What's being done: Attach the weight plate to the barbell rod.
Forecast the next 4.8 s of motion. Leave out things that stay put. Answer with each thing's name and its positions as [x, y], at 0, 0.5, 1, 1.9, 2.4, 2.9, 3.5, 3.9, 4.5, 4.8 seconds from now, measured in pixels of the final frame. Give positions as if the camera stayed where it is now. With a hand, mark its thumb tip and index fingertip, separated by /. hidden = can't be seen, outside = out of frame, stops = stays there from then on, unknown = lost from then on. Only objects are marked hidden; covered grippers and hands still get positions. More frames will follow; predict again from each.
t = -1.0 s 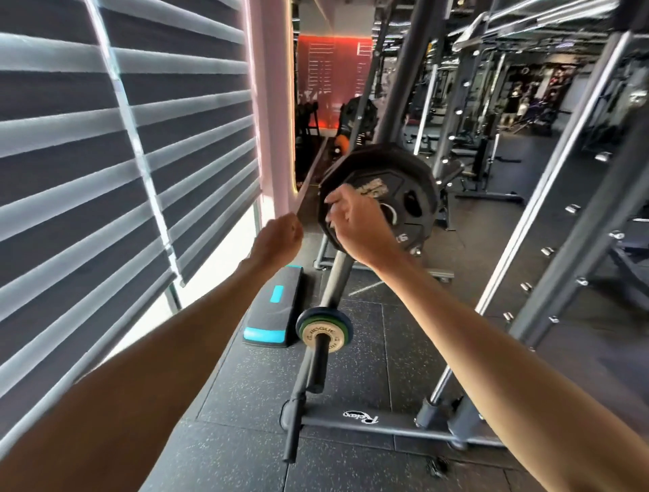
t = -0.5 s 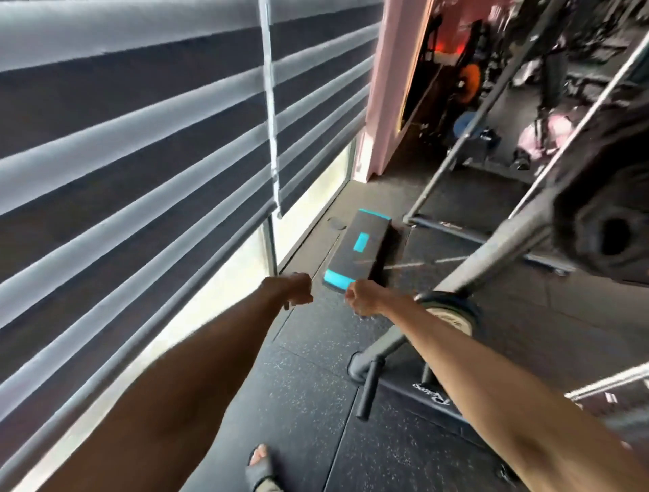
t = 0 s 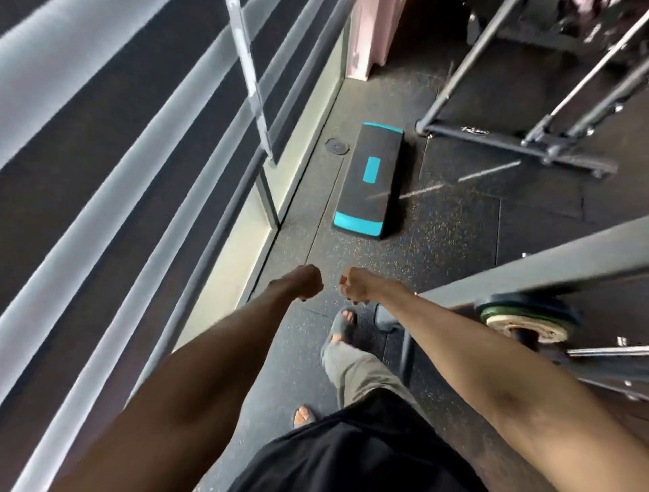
left hand: [318, 284]/[313, 287] [343, 148]/[341, 153] [374, 58]/[374, 65] outside outside outside outside outside outside outside
right hand: [343, 288]/[344, 292] [361, 157]/[360, 163] [387, 64]/[385, 71] outside outside outside outside outside outside outside

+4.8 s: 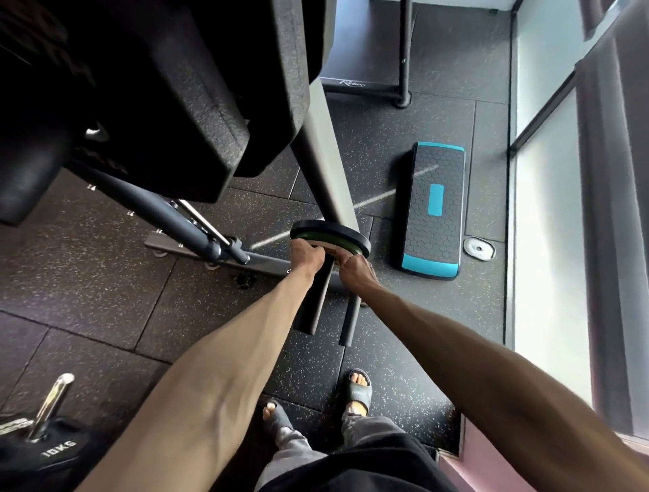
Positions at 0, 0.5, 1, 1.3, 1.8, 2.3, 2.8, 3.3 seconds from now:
large black Hammer Strength weight plate: [112, 96] [112, 96] [112, 96] [32, 9] outside outside outside outside
left hand: [314, 253]/[304, 246] [289, 250]/[289, 248] outside/[32, 206] unknown
right hand: [340, 251]/[332, 257] [315, 268]/[325, 272] [74, 292]/[143, 295] unknown

